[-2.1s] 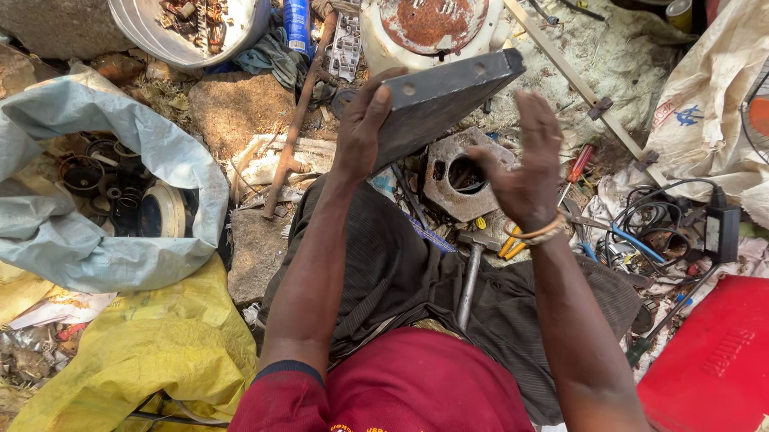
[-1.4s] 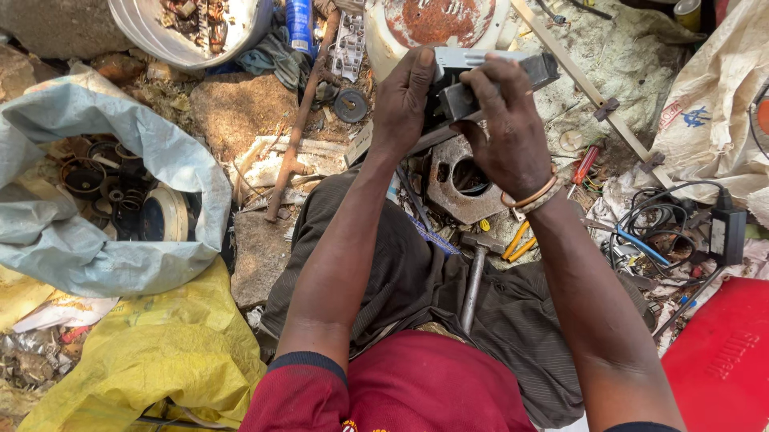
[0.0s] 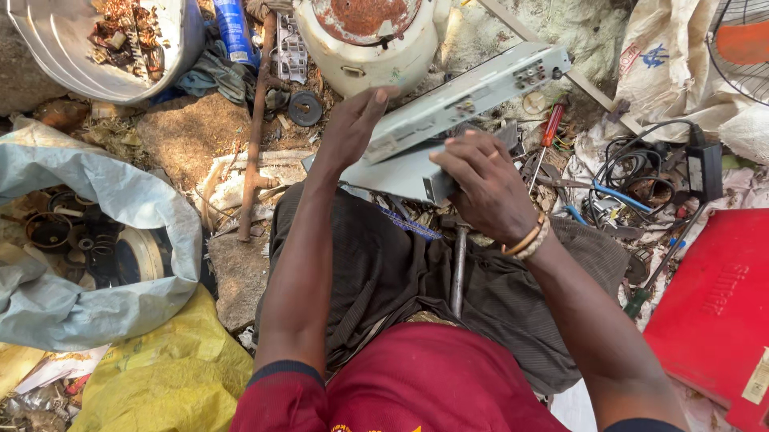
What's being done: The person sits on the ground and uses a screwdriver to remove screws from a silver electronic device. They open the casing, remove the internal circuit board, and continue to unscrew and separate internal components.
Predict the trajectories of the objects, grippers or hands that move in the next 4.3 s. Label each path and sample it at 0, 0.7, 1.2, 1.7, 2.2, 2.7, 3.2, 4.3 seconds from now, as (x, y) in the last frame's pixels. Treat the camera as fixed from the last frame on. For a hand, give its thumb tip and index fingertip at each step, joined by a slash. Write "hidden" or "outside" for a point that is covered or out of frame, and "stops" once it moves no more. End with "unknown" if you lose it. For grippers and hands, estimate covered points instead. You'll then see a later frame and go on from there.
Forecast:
silver DVD player chassis: (463, 102) (480, 124) (480, 121) (495, 121) (486, 126) (469, 133) (482, 141) (486, 158)
metal DVD player cover: (396, 174) (463, 251) (701, 258) hidden hidden hidden hidden hidden
left hand: (386, 98)/(399, 98) (359, 172)/(350, 177) (403, 141)/(400, 142) (425, 153)/(414, 145) (435, 167)/(417, 143) (421, 154)/(396, 145) (441, 171)/(407, 130) (389, 140)/(381, 126)
right hand: (445, 181)/(438, 158) (547, 299)/(572, 286) (751, 356)/outside outside (535, 239)/(539, 228) (489, 243)/(490, 232) (527, 214)/(527, 206) (525, 169)/(531, 165)

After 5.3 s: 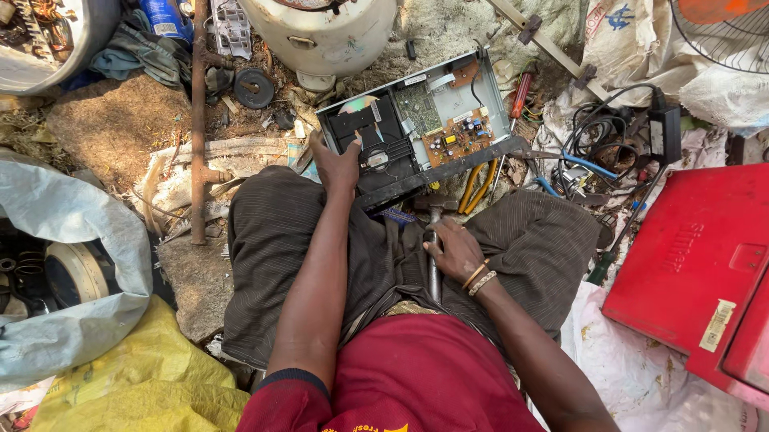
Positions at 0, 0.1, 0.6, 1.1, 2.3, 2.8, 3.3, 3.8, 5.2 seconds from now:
silver DVD player chassis: (417, 128) (418, 128) (419, 120) (410, 118) (369, 134) (368, 126) stops
red-handled screwdriver: (514, 118) (514, 118) (514, 118) (514, 118) (464, 79) (577, 97) (503, 142) (493, 141) (488, 143)
left hand: (355, 140)/(306, 123) (352, 135)/(311, 113) (401, 186)/(408, 147) (385, 178)/(401, 148) (443, 161)/(431, 120) (444, 161)/(436, 124) (451, 188)/(454, 134) (453, 184)/(454, 142) (454, 169)/(465, 137)
right hand: (423, 241)/(426, 221) (419, 244)/(421, 223) (502, 165)/(509, 164) (485, 161)/(495, 149) (444, 67)/(442, 76) (562, 90)/(558, 81) (492, 135)/(558, 106) (485, 136)/(533, 121) (508, 137)/(541, 128)

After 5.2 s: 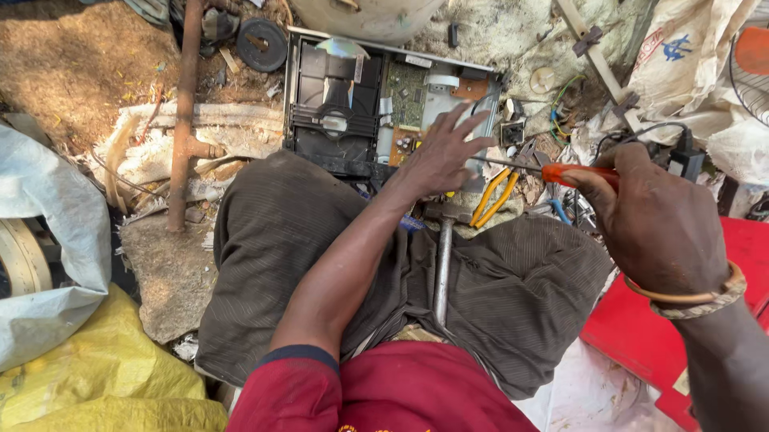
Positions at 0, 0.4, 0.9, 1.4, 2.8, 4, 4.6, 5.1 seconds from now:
red-handled screwdriver: (547, 173) (548, 173) (548, 159) (543, 144) (564, 210) (549, 205) (569, 207) (590, 212)
left hand: (474, 178)/(494, 146) (494, 158)/(505, 162) (502, 163)/(498, 148) (461, 152)/(466, 146) (451, 132)/(450, 130) (446, 139)/(444, 136) (411, 202)/(400, 199) (5, 202)/outside
right hand: (579, 175)/(612, 169) (568, 192)/(591, 168) (516, 147)/(536, 133) (511, 152)/(520, 136) (533, 199)/(544, 192) (521, 197)/(529, 190) (538, 197)/(546, 190) (553, 197)/(581, 186)

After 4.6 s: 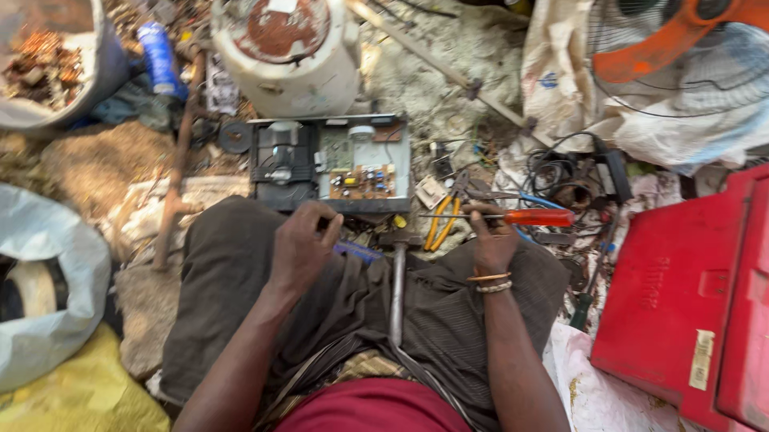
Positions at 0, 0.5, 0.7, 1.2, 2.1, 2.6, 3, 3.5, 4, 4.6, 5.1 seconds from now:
silver DVD player chassis: (329, 164) (329, 164) (329, 164) (351, 168) (371, 165) stops
red-handled screwdriver: (502, 216) (518, 214) (512, 217) (528, 195) (413, 161) (409, 161) (402, 163) (407, 165) (418, 163) (433, 163) (475, 196)
left hand: (338, 220)/(329, 218) (33, 249)/outside (272, 162)/(217, 149) (301, 169)/(274, 167) (397, 193)/(403, 194) (399, 193)/(408, 189) (393, 189)/(406, 192) (404, 194)/(409, 194) (406, 193)/(399, 181) (383, 193)/(392, 187) (390, 196)/(387, 202)
right hand: (473, 213)/(478, 205) (482, 208)/(504, 195) (495, 207)/(523, 195) (512, 188)/(570, 170) (413, 161)/(454, 135) (414, 157)/(442, 148) (461, 126)/(442, 155) (419, 168)/(436, 158) (391, 173)/(400, 158) (403, 179)/(411, 163) (443, 196)/(447, 183)

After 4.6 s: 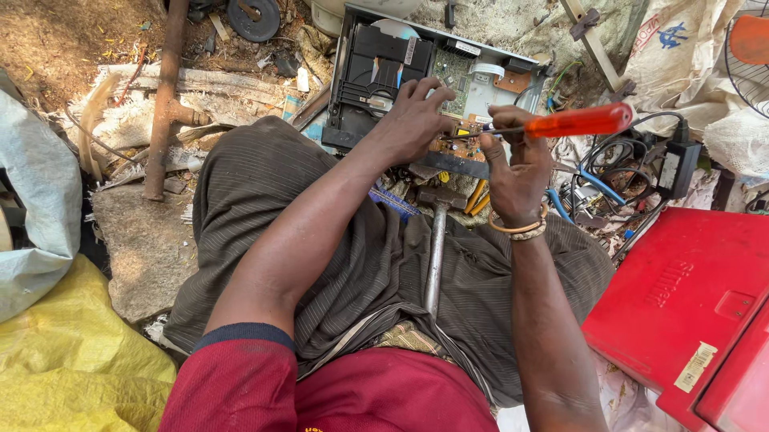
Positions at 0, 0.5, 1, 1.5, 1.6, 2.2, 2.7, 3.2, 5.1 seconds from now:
silver DVD player chassis: (433, 92) (433, 92) (433, 92) (433, 92) (433, 92) (422, 98) (420, 104) (425, 102) hidden
red-handled screwdriver: (531, 127) (581, 190) (575, 232) (571, 224) (574, 230) (527, 211) (506, 196) (507, 195) (528, 108)
left hand: (435, 135)/(449, 130) (441, 139)/(435, 145) (431, 115)/(439, 110) outside (178, 114)/(140, 93) (480, 181)/(485, 112) (479, 188)/(490, 117) (388, 52)/(361, 8) unknown
right hand: (483, 136)/(501, 118) (535, 176)/(549, 163) (536, 223)/(554, 214) (535, 217)/(551, 207) (547, 221)/(556, 212) (520, 188)/(522, 190) (494, 166)/(504, 176) (497, 162)/(505, 170) (385, 213)/(373, 195)

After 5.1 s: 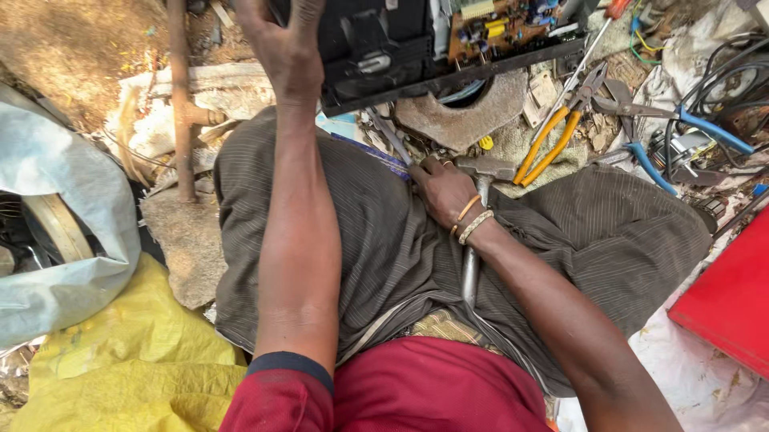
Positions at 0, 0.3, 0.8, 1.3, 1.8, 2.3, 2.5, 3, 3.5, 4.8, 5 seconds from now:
silver DVD player chassis: hidden (439, 28) (435, 16) (438, 29) outside (543, 26) (513, 4) (489, 14) (511, 47) (462, 21) (467, 9)
red-handled screwdriver: (591, 50) (591, 50) (591, 50) (591, 50) (591, 50) (610, 46) (656, 60) outside (666, 143) (542, 124) (542, 124)
green-handled screwdriver: (757, 225) (757, 225) (757, 225) (757, 225) (757, 225) (757, 225) (757, 225) hidden hidden outside hidden
right hand: (424, 186)/(410, 168) (447, 199)/(440, 175) (582, 234)/(586, 229) (572, 235)/(576, 232) (650, 132)/(647, 138) (576, 58)/(600, 35) (653, 42)/(658, 36) outside (618, 139)/(646, 134) outside outside

